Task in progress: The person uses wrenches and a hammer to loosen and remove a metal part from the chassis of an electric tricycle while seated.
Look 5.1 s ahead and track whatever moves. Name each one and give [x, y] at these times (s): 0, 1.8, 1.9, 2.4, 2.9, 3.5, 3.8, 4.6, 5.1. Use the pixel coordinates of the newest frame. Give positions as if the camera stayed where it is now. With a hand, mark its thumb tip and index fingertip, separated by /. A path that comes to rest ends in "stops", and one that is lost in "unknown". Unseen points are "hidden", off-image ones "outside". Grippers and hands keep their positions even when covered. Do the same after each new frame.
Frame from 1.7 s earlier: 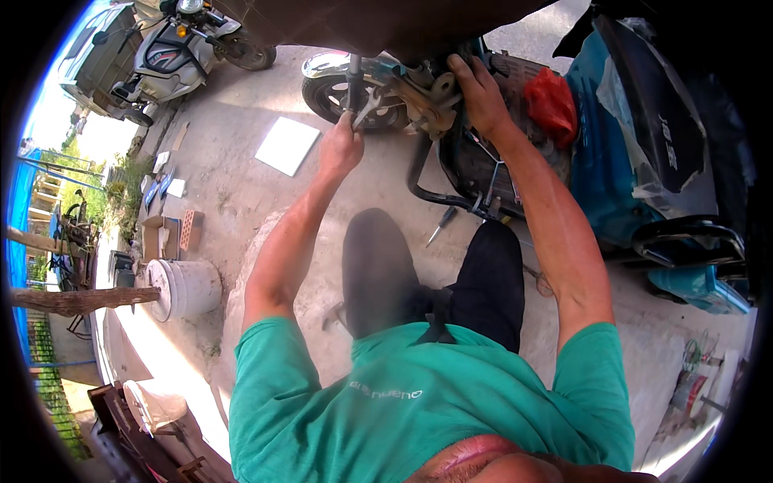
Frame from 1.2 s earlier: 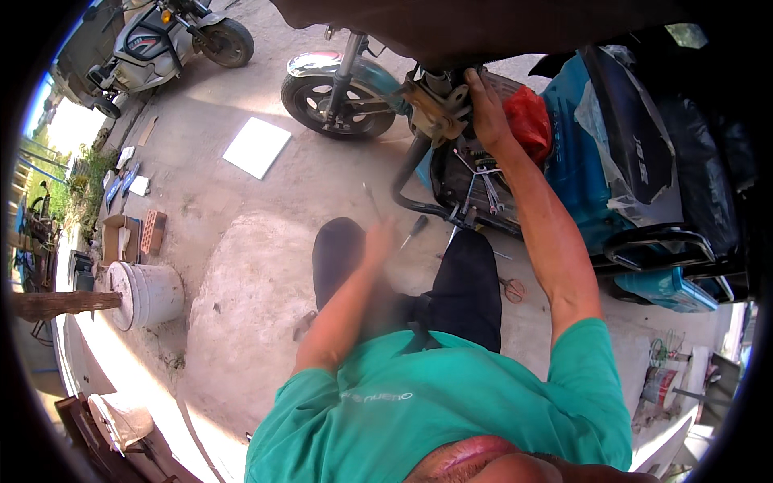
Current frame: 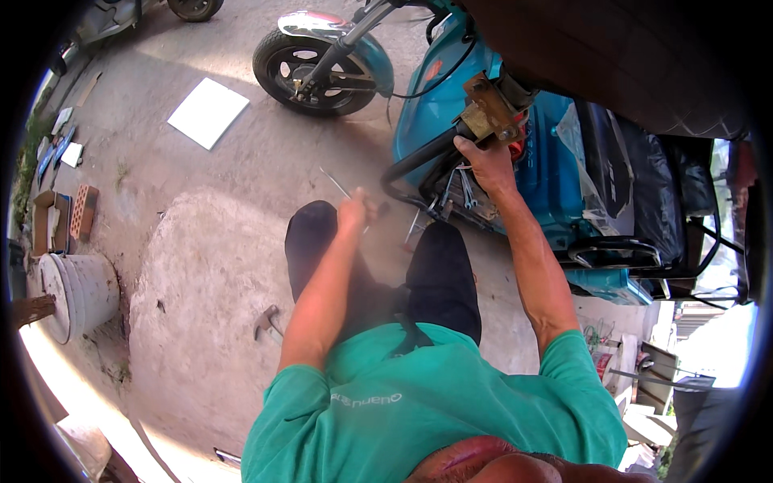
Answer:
silver wrench: [337, 185] [410, 117] [406, 111] [370, 114] [368, 113] [372, 113] [372, 112] [366, 113] [371, 111]
left hand: [359, 188]/[368, 196] [409, 133]/[412, 141] [408, 131]/[411, 138] [385, 129]/[396, 135] [383, 128]/[397, 130] [388, 127]/[396, 132] [390, 125]/[394, 130] [387, 131]/[387, 132] [398, 144]/[400, 137]
right hand: [455, 139]/[467, 126] [439, 139]/[455, 122] [437, 143]/[460, 121] [433, 140]/[458, 126] [429, 141]/[457, 125] [450, 148]/[465, 137] [455, 137]/[444, 147] [451, 139]/[435, 142] [447, 133]/[423, 137]

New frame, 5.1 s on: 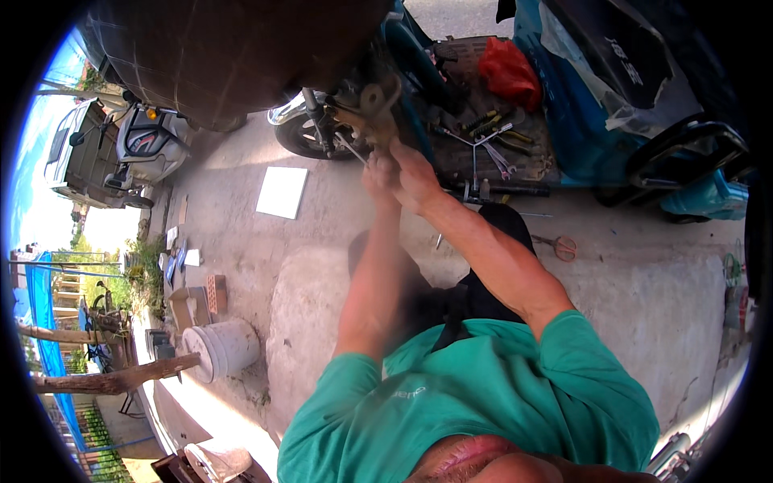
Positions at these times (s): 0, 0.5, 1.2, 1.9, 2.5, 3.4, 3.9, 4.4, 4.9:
left hand: [393, 160]/[390, 154] [387, 151]/[390, 147] [372, 152]/[388, 151] [370, 159]/[381, 158] [365, 159]/[367, 160] [361, 157]/[366, 157] stops
right hand: [395, 138]/[378, 155] [400, 137]/[389, 156] [530, 88]/[532, 89] [608, 81]/[614, 68] [609, 82]/[620, 75] [609, 82]/[620, 74] [603, 76]/[613, 67] stops

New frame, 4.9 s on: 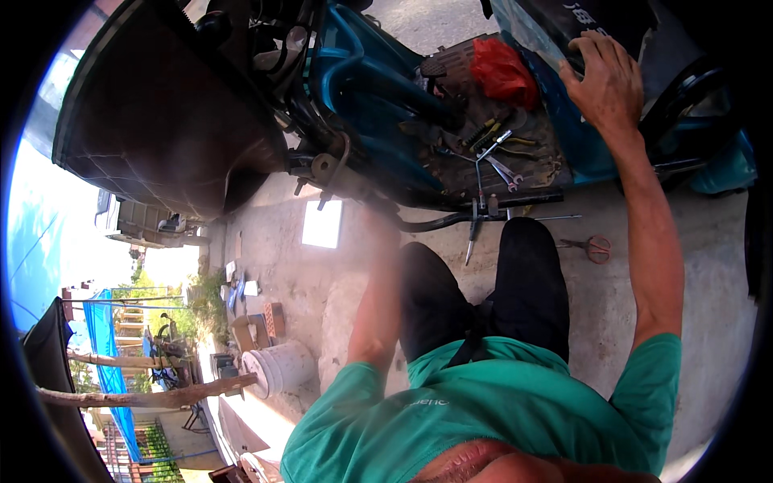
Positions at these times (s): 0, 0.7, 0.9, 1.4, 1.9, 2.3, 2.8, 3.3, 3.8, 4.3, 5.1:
left hand: [364, 194]/[375, 192] [368, 193]/[379, 191] [367, 196]/[377, 193] [365, 192]/[376, 186] [363, 195]/[373, 191] [370, 191]/[380, 185] [364, 199]/[374, 194] [255, 161]/[257, 140] [244, 136]/[255, 116] [248, 128]/[260, 109] [248, 132]/[260, 112]
right hand: [572, 59]/[579, 40] [576, 59]/[582, 42] [572, 59]/[580, 41] [574, 59]/[581, 39] [572, 58]/[578, 40] [576, 59]/[582, 41] [569, 62]/[576, 44] [574, 66]/[580, 48] [567, 66]/[578, 46] [648, 67]/[662, 64] [644, 69]/[662, 80]

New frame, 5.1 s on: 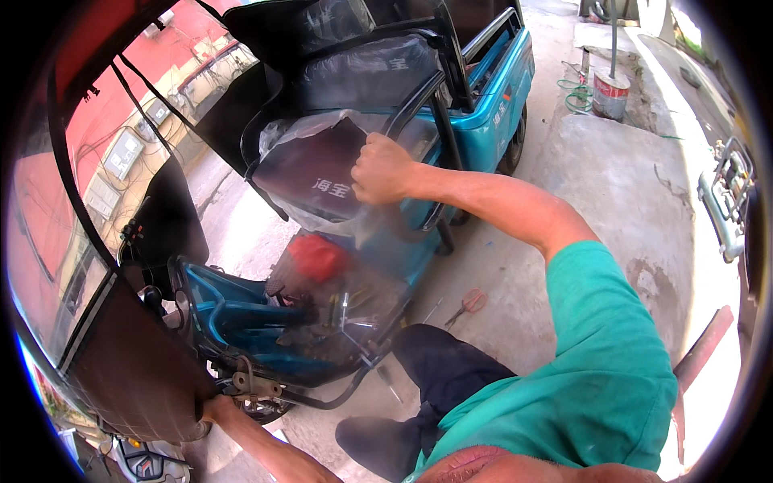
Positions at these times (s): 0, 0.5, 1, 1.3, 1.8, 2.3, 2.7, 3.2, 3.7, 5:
left hand: [176, 382]/[177, 366] [174, 383]/[175, 367] [176, 388]/[177, 373] [176, 390]/[177, 374] [173, 391]/[174, 374] [172, 393]/[174, 376] [173, 390]/[174, 373] [180, 394]/[179, 379] outside outside
right hand: [361, 185]/[376, 177] [358, 186]/[372, 179] [356, 183]/[369, 178] [355, 181]/[369, 177] [351, 180]/[366, 176] [351, 180]/[365, 177] [352, 177]/[366, 174] [357, 168]/[362, 154] [378, 151]/[381, 140] [365, 164]/[377, 155]

